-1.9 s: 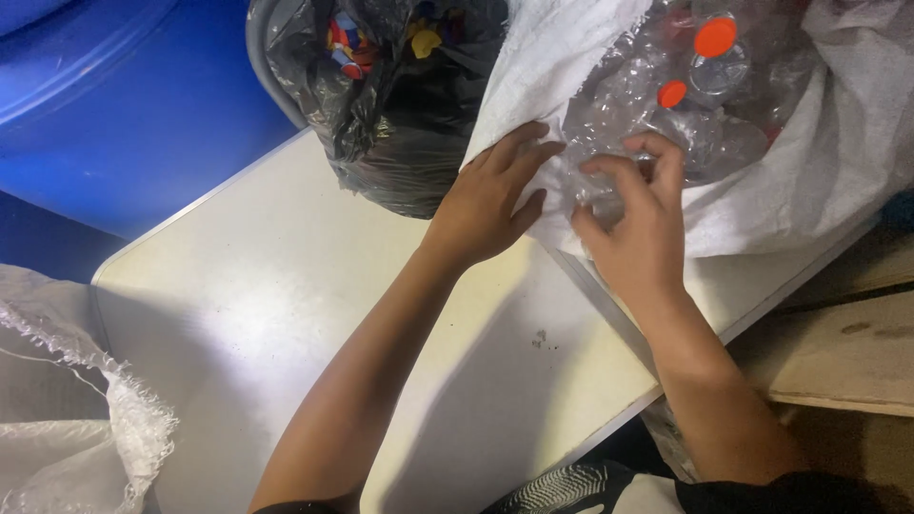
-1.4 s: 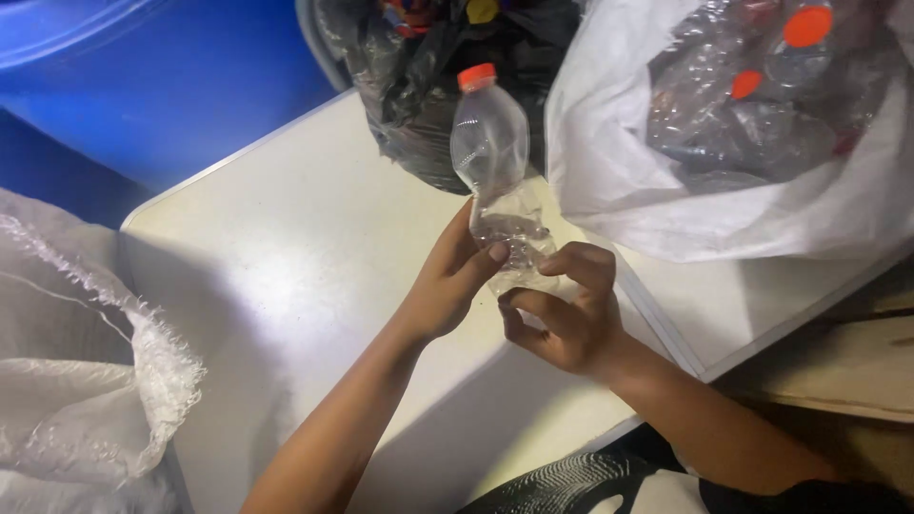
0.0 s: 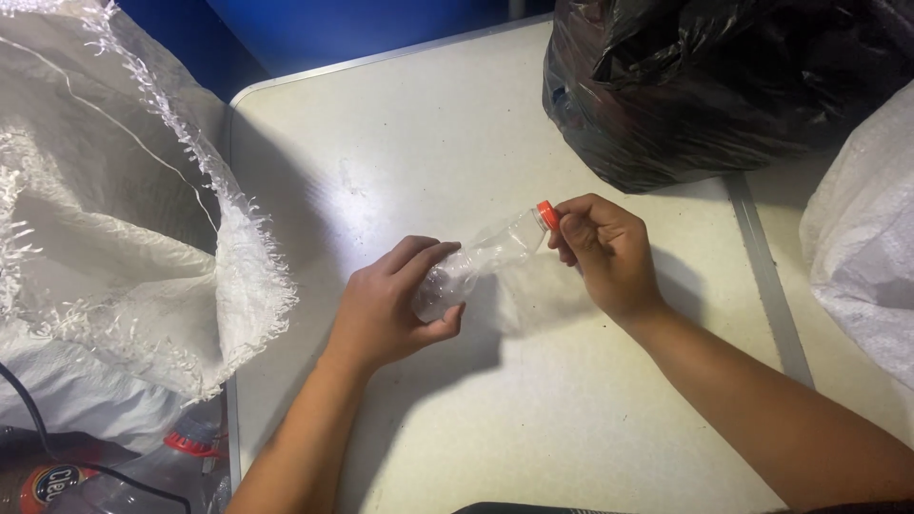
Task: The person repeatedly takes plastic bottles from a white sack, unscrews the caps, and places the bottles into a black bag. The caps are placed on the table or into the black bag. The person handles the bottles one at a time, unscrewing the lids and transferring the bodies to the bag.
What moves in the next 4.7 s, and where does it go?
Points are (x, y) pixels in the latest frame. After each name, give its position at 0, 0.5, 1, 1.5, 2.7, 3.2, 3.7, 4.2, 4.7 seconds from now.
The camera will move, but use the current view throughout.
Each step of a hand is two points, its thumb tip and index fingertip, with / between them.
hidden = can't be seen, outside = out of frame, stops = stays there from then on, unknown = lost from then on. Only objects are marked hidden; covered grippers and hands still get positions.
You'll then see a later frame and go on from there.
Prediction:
crumpled clear plastic bottle with red neck ring: (478, 261) (484, 273) (478, 275) (443, 253) (493, 220) (493, 220) (493, 220) (453, 197) (170, 197)
red-orange bottle cap: (547, 216) (555, 238) (550, 231) (548, 210) (533, 243) (620, 95) hidden hidden hidden
left hand: (458, 308)/(454, 249) (453, 308)/(457, 255) (457, 312)/(455, 262) (414, 281)/(431, 260) (462, 283)/(448, 229) (468, 281)/(461, 234) (471, 292)/(467, 249) (462, 290)/(454, 262) (455, 271)/(453, 251)
right hand: (566, 220)/(550, 227) (551, 221)/(553, 232) (550, 229)/(546, 225) (550, 230)/(551, 198) (532, 260)/(529, 230) (622, 110)/(636, 92) (514, 225)/(535, 182) (476, 267)/(473, 186) (177, 253)/(172, 190)

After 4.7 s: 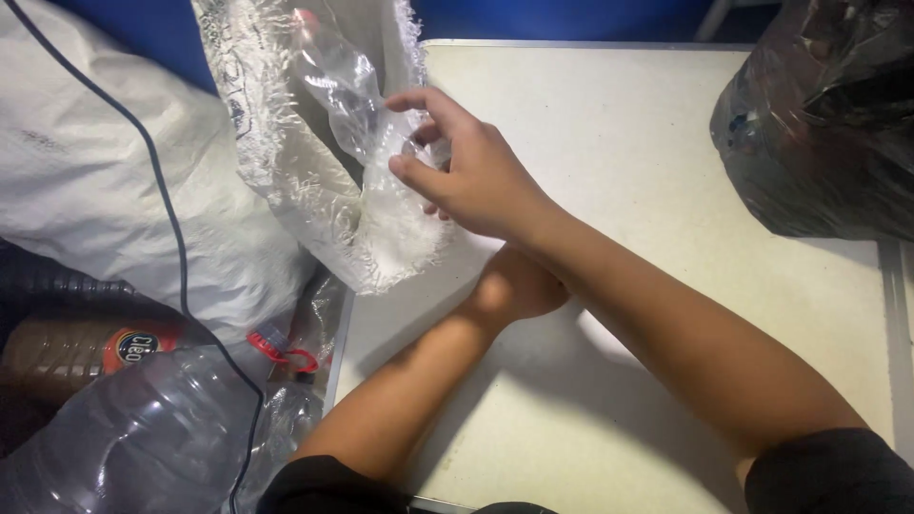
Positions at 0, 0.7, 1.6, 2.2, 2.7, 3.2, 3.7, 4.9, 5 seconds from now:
crumpled clear plastic bottle with red neck ring: (357, 114) (356, 88) stops
flattened clear plastic bottle with red neck ring: hidden hidden hidden hidden outside outside (768, 238) (644, 256) (643, 251)
red-orange bottle cap: hidden hidden hidden outside outside outside outside (730, 267) (728, 262)
left hand: (574, 267)/(575, 247) (595, 285)/(602, 263) (623, 300)/(636, 289) (616, 303)/(632, 294) (741, 393)/(812, 379) (815, 415)/(894, 379) (715, 299)/(750, 241) (622, 284)/(658, 247) (622, 283)/(658, 244)
right hand: (395, 165)/(397, 107) (680, 275)/(671, 267) (748, 349)/(737, 315) outside outside outside (857, 300)/(890, 274) (738, 244)/(725, 278) (736, 247)/(724, 284)

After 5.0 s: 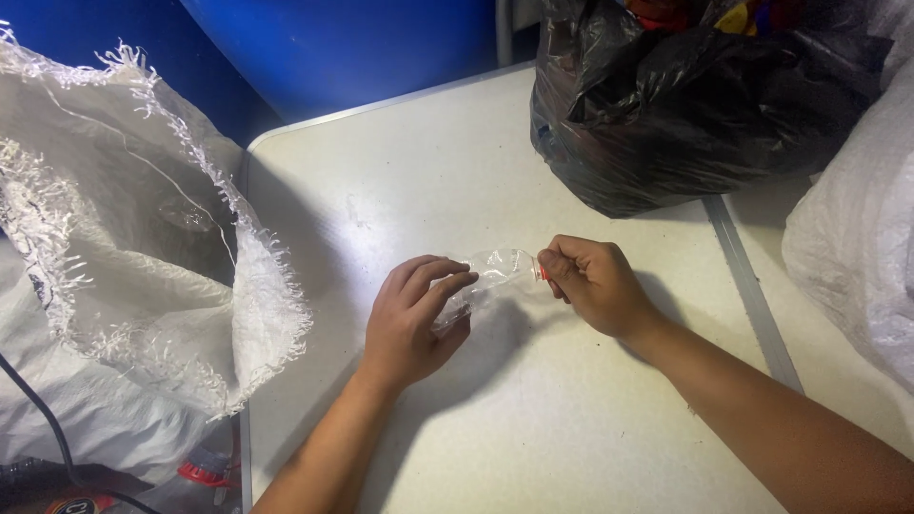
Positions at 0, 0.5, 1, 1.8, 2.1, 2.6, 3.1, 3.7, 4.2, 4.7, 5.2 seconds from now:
flattened clear plastic bottle with red neck ring: (478, 281) (485, 277) (483, 275) (465, 313) (465, 313) (465, 313) (465, 313) (465, 313) (452, 316) (421, 267) (209, 224)
left hand: (463, 319)/(471, 279) (465, 317)/(473, 278) (471, 306)/(474, 269) (431, 285)/(419, 257) (422, 287)/(421, 267) (424, 293)/(428, 278) (428, 289)/(429, 278) (429, 286)/(429, 277) (453, 295)/(432, 262) (364, 253)/(369, 236) (444, 296)/(442, 286)
right hand: (542, 256)/(553, 287) (542, 262)/(548, 283) (542, 262)/(543, 271) (535, 283)/(525, 256) (540, 305)/(534, 238) (542, 329)/(534, 230) (537, 288)/(538, 268) (634, 49)/(640, 55) (465, 332)/(486, 311) (428, 329)/(428, 251) (193, 278)/(198, 202)

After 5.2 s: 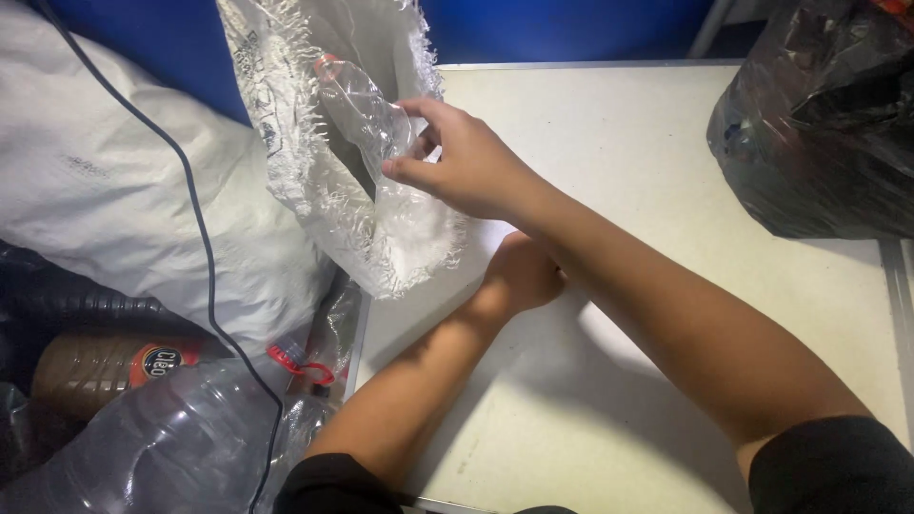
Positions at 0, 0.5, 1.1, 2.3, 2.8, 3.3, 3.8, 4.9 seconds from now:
flattened clear plastic bottle with red neck ring: (374, 131) (355, 146) stops
clear plastic bottle with orange neck ring: hidden hidden hidden hidden outside (598, 225) (618, 241) (618, 232)
white bottle cap: hidden hidden hidden hidden outside (583, 169) (631, 184) (682, 224)
left hand: (569, 264)/(568, 254) (572, 255)/(571, 250) (586, 258)/(591, 242) (838, 452)/(868, 456) (853, 387)/(879, 356) (601, 249)/(594, 208) (609, 289)/(609, 225) (582, 253)/(589, 220)
right hand: (386, 173)/(397, 103) (525, 185)/(523, 180) (644, 285)/(632, 277) outside outside (639, 273)/(638, 225) (624, 277)/(627, 238) (684, 229)/(679, 228)

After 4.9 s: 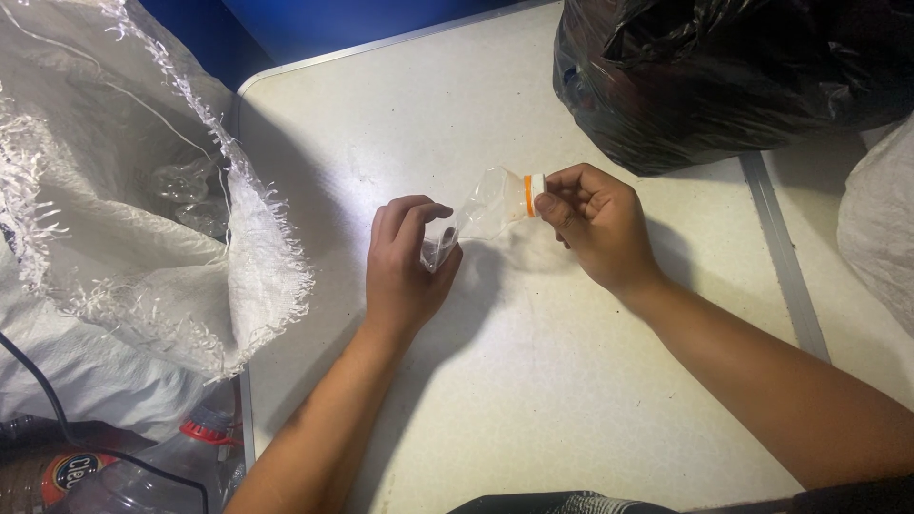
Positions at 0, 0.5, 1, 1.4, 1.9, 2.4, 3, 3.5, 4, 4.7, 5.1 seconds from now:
clear plastic bottle with orange neck ring: (478, 217) (475, 223) (468, 231) (469, 240) (484, 205) (485, 224) (458, 230) (431, 153) (440, 180) (470, 203) (470, 203)
white bottle cap: (538, 193) (541, 202) (541, 206) (542, 215) (561, 182) (556, 193) (537, 209) (541, 185) (527, 199) (531, 207) (531, 207)
left hand: (452, 247)/(444, 214) (441, 246)/(438, 226) (419, 236)/(435, 238) (415, 240)/(433, 244) (465, 259)/(448, 217) (460, 250)/(453, 216) (408, 213)/(423, 226) (416, 212)/(414, 203) (458, 232)/(455, 219) (448, 223)/(428, 198) (447, 227)/(422, 193)
right hand: (537, 199)/(541, 196) (540, 209)/(543, 204) (539, 219)/(545, 207) (538, 232)/(548, 214) (564, 177)/(562, 187) (559, 184)/(557, 202) (542, 227)/(539, 194) (540, 211)/(537, 175) (528, 228)/(523, 187) (533, 239)/(532, 176) (531, 247)/(534, 178)

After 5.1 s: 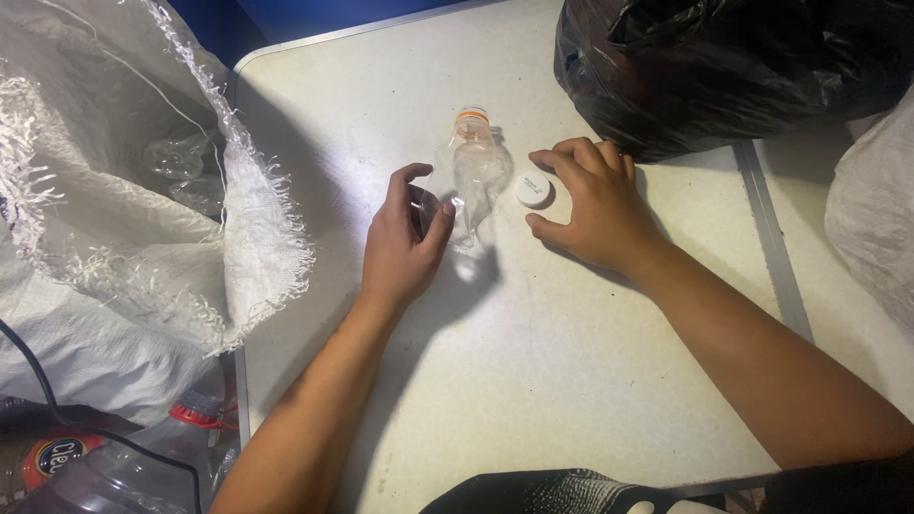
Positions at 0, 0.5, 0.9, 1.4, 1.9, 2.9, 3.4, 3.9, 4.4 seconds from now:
clear plastic bottle with orange neck ring: (471, 186) (471, 186) (471, 186) (482, 175) (481, 140) hidden hidden hidden hidden
white bottle cap: (534, 188) (550, 144) hidden hidden hidden hidden hidden hidden hidden
left hand: (451, 205)/(426, 172) (458, 206)/(425, 159) (457, 204)/(430, 161) (461, 209)/(454, 188) (483, 234)/(458, 173) (478, 231)/(479, 222) (475, 241)/(483, 228) (479, 242)/(487, 224) (478, 233)/(488, 216)
right hand: (533, 229)/(537, 160) (547, 169)/(564, 115) unknown

